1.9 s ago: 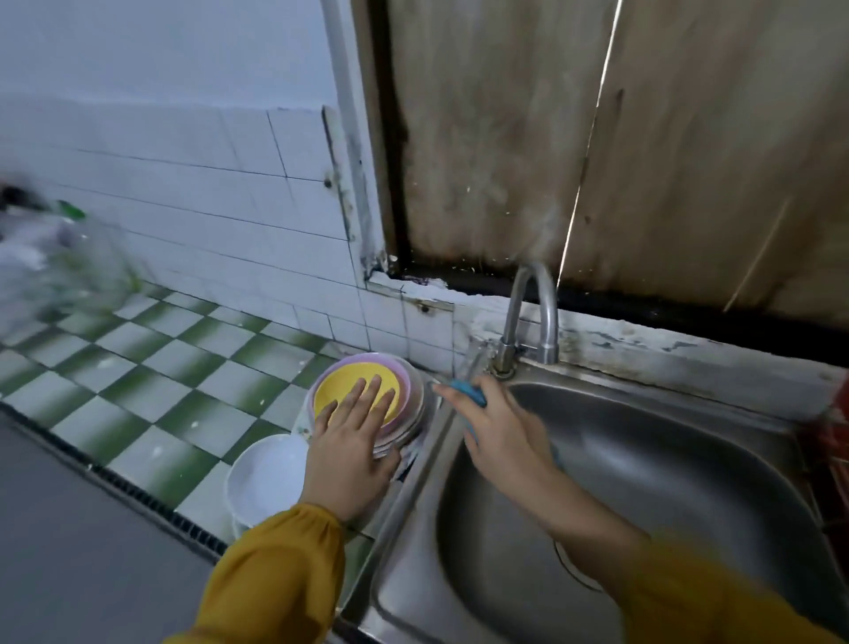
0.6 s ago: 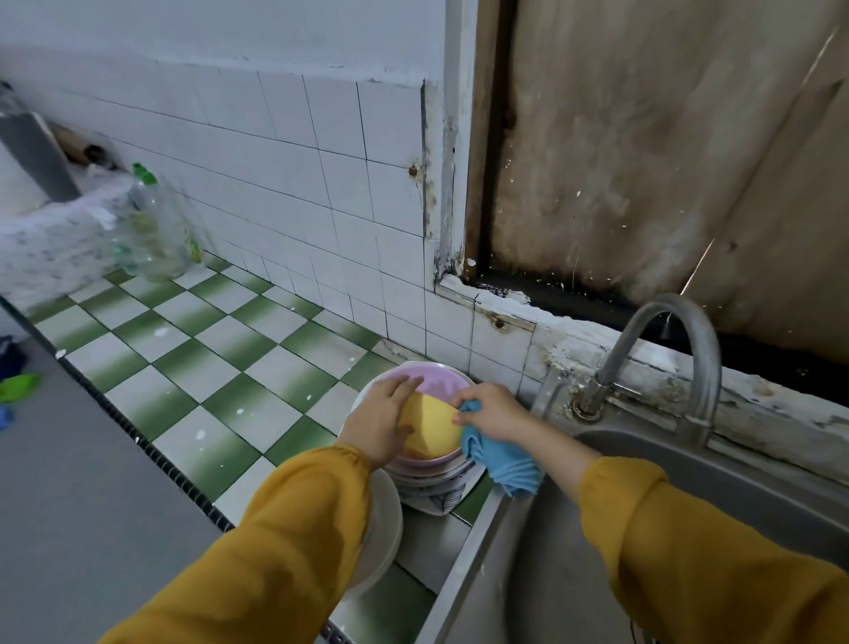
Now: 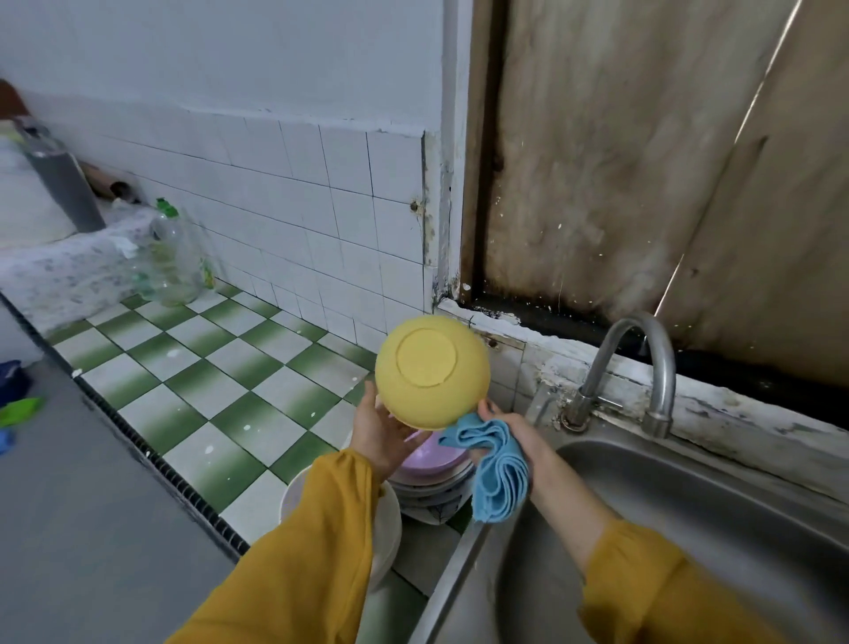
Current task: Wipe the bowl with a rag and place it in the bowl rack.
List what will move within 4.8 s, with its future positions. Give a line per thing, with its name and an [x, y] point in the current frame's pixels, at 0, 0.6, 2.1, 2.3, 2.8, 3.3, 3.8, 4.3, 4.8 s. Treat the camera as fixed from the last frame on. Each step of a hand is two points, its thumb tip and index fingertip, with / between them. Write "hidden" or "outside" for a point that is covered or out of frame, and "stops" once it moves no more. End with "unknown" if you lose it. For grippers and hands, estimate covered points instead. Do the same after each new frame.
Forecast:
yellow plastic bowl: [432, 372] [527, 511] [592, 541] [608, 555] [666, 580] outside [716, 631] [717, 630] [732, 615]
blue rag: [494, 465] [619, 533] [642, 538] [672, 559] [745, 537] [773, 595] [764, 568] [775, 572] [836, 586]
left hand: [369, 379]/[408, 389] [491, 435]/[489, 422] [542, 450]/[555, 452] [542, 464]/[554, 460] [583, 449]/[611, 434] [669, 541]/[696, 475] outside/[712, 470] outside/[695, 491] outside/[661, 497]
right hand: [469, 407]/[463, 405] [604, 494]/[656, 435] [641, 551]/[640, 471] [689, 524]/[679, 456] [740, 470]/[709, 477] [782, 554]/[754, 451] [776, 505]/[742, 505] [775, 506]/[751, 498] [839, 483]/[812, 520]

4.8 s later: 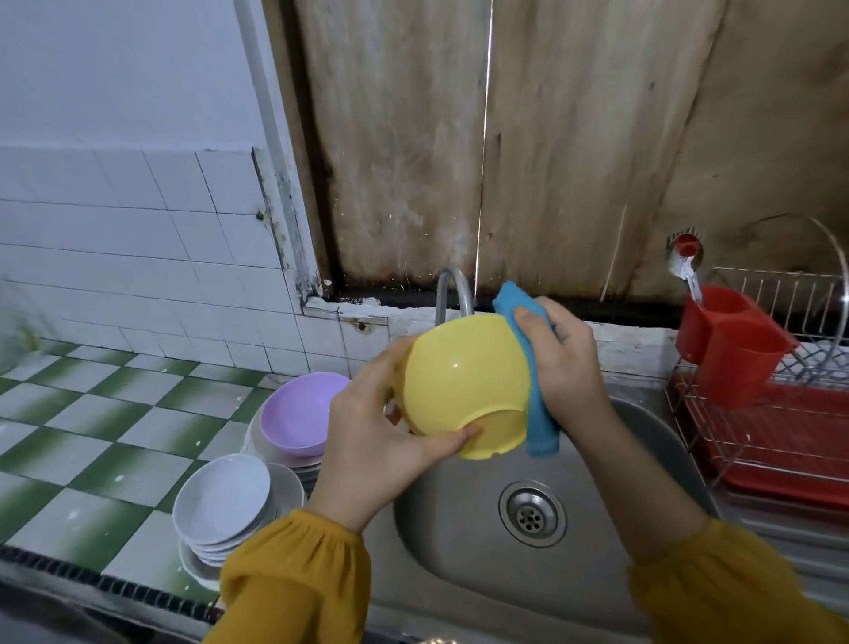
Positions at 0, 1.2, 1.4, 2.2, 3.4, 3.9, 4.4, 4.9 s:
yellow plastic bowl: [466, 382] [452, 388] [398, 390] [390, 418] [398, 416] [411, 423] [411, 417] [400, 414]
blue rag: [533, 368] [393, 346] [412, 415] [384, 405] [414, 390] [389, 437] [394, 383] [368, 431]
left hand: [478, 439]/[432, 342] [378, 355]/[379, 320] [331, 350]/[329, 312] [322, 360]/[326, 328] [352, 366]/[359, 330] [348, 363]/[359, 332] [357, 360]/[367, 330] [339, 358]/[358, 333]
right hand: [516, 307]/[524, 341] [387, 374]/[380, 339] [426, 414]/[395, 398] [395, 404]/[366, 371] [403, 395]/[391, 380] [393, 475]/[359, 398] [413, 417]/[376, 359] [373, 466]/[344, 416]

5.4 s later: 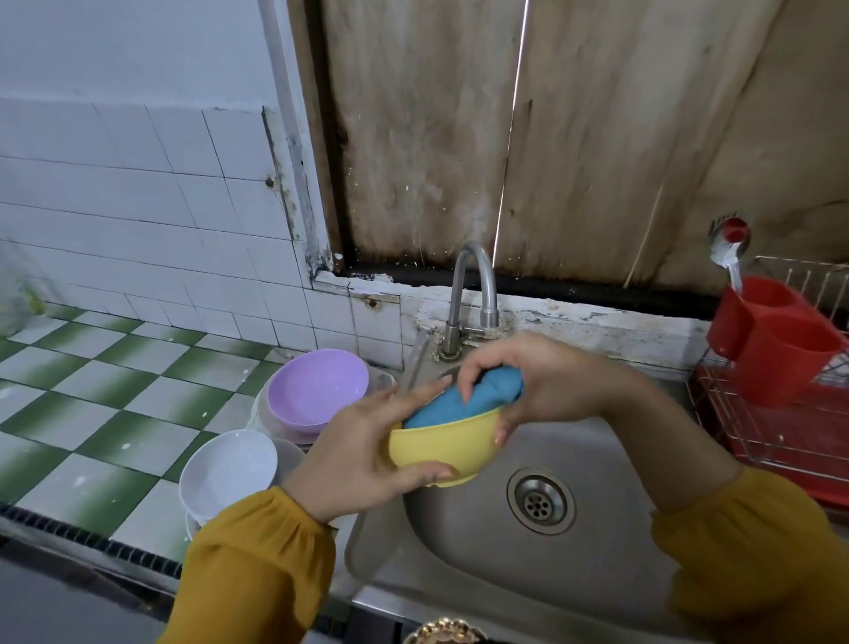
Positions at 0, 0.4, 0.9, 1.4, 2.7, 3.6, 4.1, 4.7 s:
yellow plastic bowl: [447, 440] [458, 415] [457, 387] [471, 398] [568, 395] outside outside outside
blue rag: [466, 397] [493, 374] [524, 370] [522, 374] [648, 424] outside outside outside
left hand: [453, 458]/[448, 365] [463, 368]/[406, 320] [425, 347]/[393, 329] [453, 345]/[422, 321] [513, 336]/[497, 315] outside outside outside
right hand: [493, 447]/[462, 403] [479, 382]/[483, 330] [523, 363]/[522, 318] [521, 359]/[503, 327] [651, 420]/[642, 367] outside outside outside

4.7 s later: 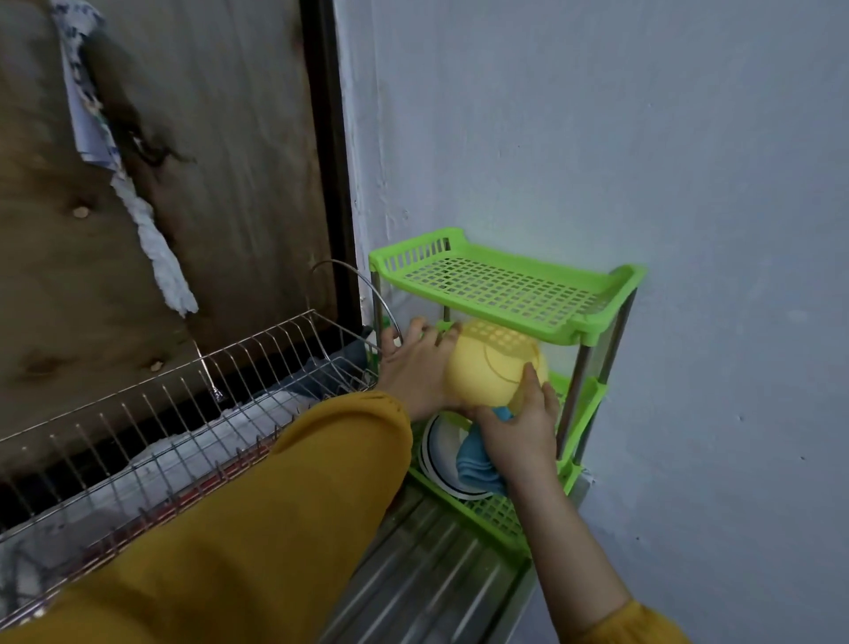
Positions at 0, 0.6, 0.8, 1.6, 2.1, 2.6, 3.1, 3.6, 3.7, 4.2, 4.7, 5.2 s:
yellow plastic bowl: [494, 364] [483, 366] [475, 368] hidden hidden hidden hidden hidden hidden hidden hidden hidden
blue rag: [480, 455] [480, 461] [454, 489] outside hidden hidden hidden hidden hidden hidden hidden hidden
left hand: [482, 402]/[456, 315] [460, 387]/[453, 337] [419, 422]/[417, 377] unknown
right hand: [475, 400]/[530, 357] [475, 411]/[494, 376] [452, 440]/[449, 431] unknown

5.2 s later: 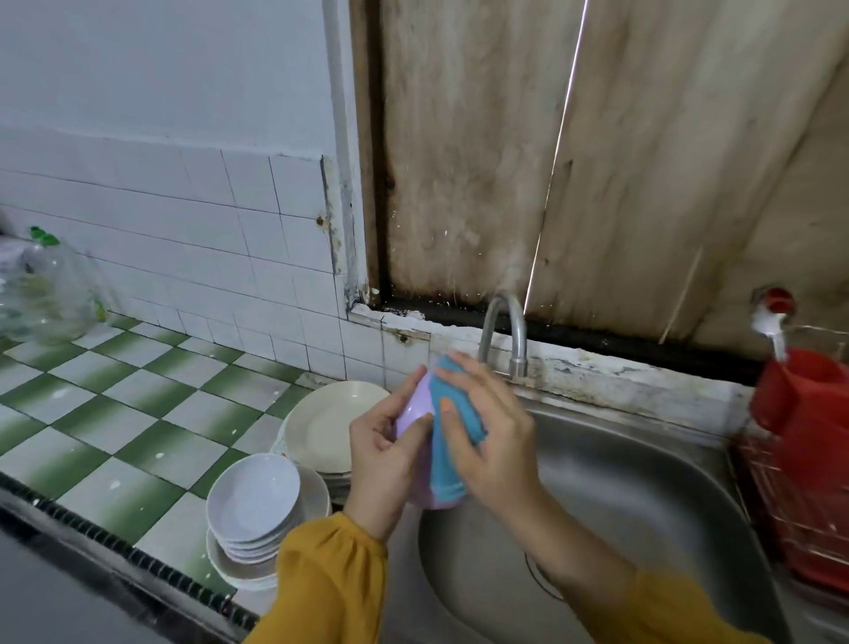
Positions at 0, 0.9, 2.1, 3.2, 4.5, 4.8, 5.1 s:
purple plastic bowl: [427, 441] [447, 409] [483, 454] [463, 397] [445, 404] [462, 413] [470, 435]
blue rag: [452, 428] [490, 442] [552, 398] [559, 401] [433, 460] [441, 480] [472, 365]
left hand: [441, 420]/[427, 368] [389, 372]/[387, 359] [432, 365]/[444, 348] [386, 336]/[407, 327] [375, 337]/[391, 309] [396, 345]/[410, 315] [415, 366]/[433, 337]
right hand: [449, 394]/[439, 370] [484, 405]/[468, 390] [535, 348]/[512, 333] [559, 356]/[544, 364] [407, 446]/[395, 417] [401, 461]/[386, 436] [482, 375]/[466, 352]

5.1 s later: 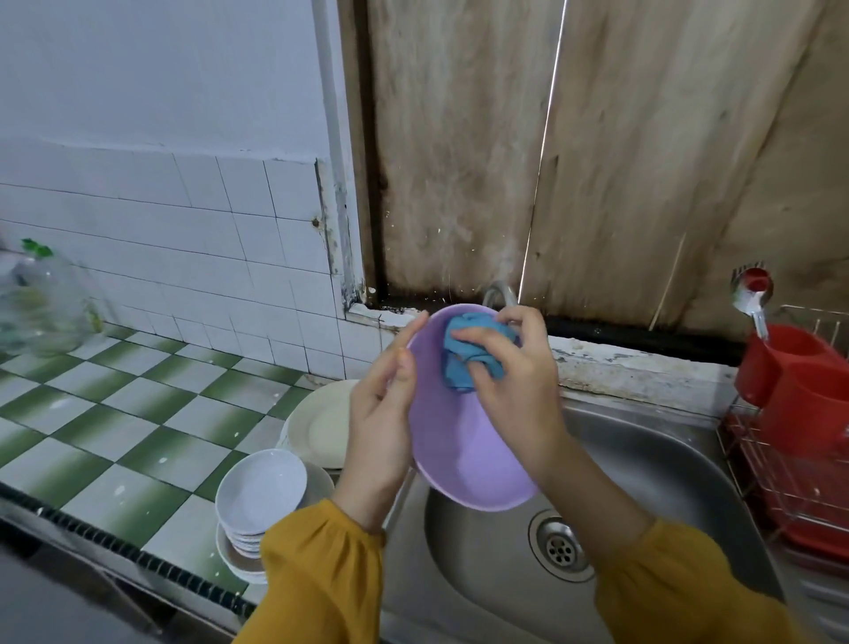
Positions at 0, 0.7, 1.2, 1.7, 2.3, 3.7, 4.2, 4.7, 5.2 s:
purple plastic bowl: [472, 412] [486, 444] [456, 426] [481, 436] [450, 430] [449, 428] [489, 461] [506, 475] [530, 452]
blue rag: [471, 349] [447, 406] [487, 381] [435, 439] [473, 449] [440, 479] [452, 407] [481, 389] [574, 514]
left hand: [418, 346]/[434, 320] [424, 360]/[442, 339] [388, 361]/[412, 336] [410, 360]/[438, 340] [388, 364]/[408, 334] [378, 369]/[396, 344] [420, 381]/[436, 361] [437, 386]/[455, 372] [448, 377]/[475, 369]
right hand: [480, 358]/[465, 337] [446, 364]/[459, 344] [500, 386]/[474, 370] [418, 418]/[425, 396] [465, 425]/[450, 412] [451, 479]/[411, 469] [447, 398]/[443, 378] [495, 393]/[477, 382] [573, 575]/[560, 518]

